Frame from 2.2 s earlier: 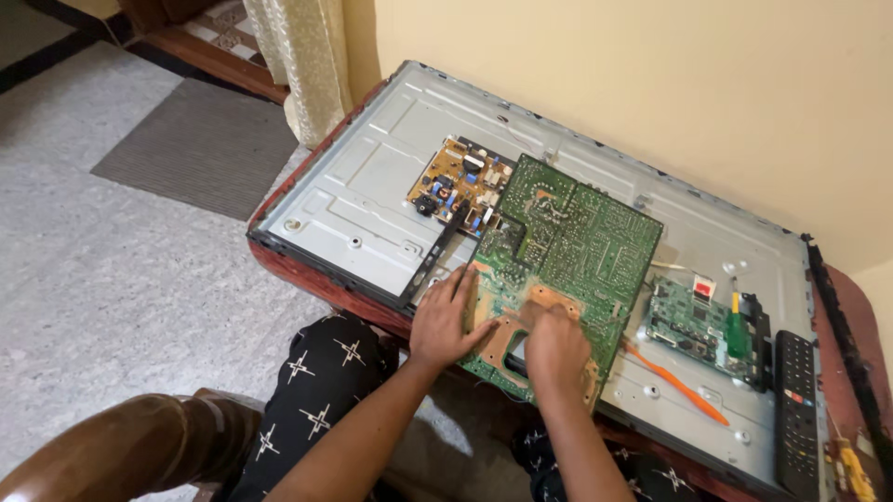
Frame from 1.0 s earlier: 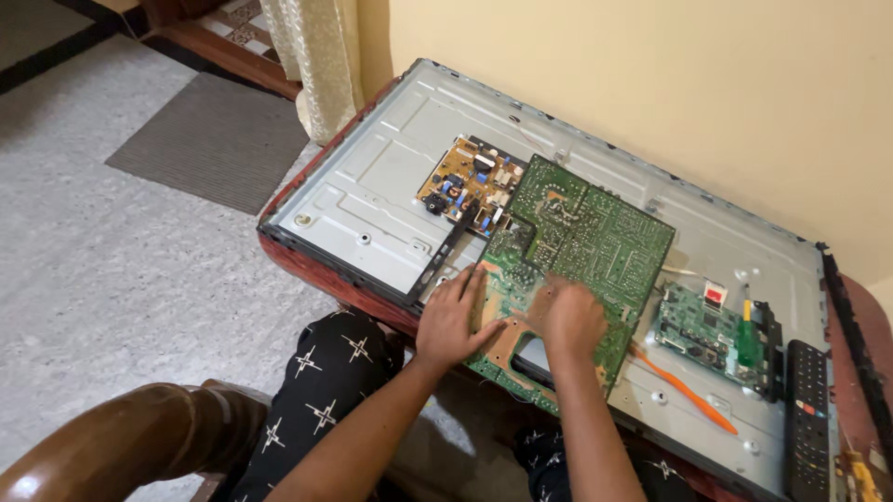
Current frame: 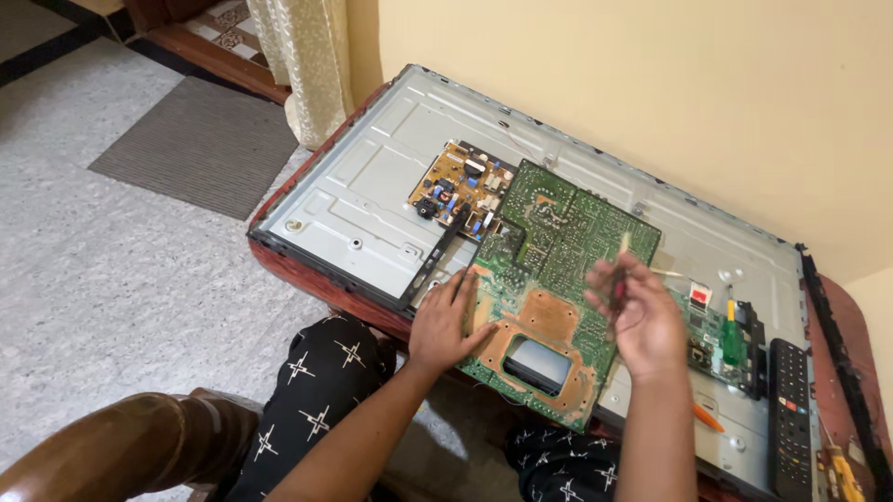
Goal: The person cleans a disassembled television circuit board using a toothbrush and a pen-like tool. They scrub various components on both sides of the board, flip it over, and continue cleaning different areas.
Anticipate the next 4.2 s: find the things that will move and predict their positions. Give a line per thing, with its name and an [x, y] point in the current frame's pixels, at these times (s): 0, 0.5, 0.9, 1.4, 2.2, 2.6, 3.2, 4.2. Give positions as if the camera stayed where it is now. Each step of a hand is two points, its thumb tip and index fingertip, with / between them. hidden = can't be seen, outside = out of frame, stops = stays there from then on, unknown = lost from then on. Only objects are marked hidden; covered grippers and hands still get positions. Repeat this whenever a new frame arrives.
red and black pen-like tool: [621, 273] [586, 274] [574, 284] [562, 287] [558, 290] [559, 285] [562, 287] [551, 287]
right hand: [629, 276]/[617, 253] [558, 265]/[556, 268] [545, 278]/[550, 275] [542, 275]/[548, 276] [542, 280]/[545, 280] [541, 278]/[546, 278] [541, 275]/[547, 274] [547, 283]/[546, 277]

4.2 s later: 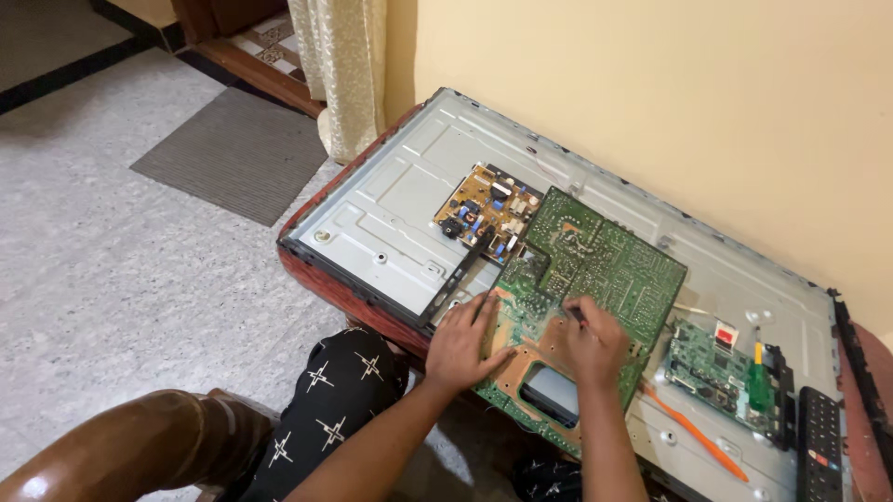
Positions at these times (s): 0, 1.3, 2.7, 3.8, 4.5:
red and black pen-like tool: [576, 315] [569, 310] [560, 311] [598, 304] [568, 306]
left hand: [512, 349]/[490, 292] [514, 349]/[489, 290] [543, 366]/[534, 305] stops

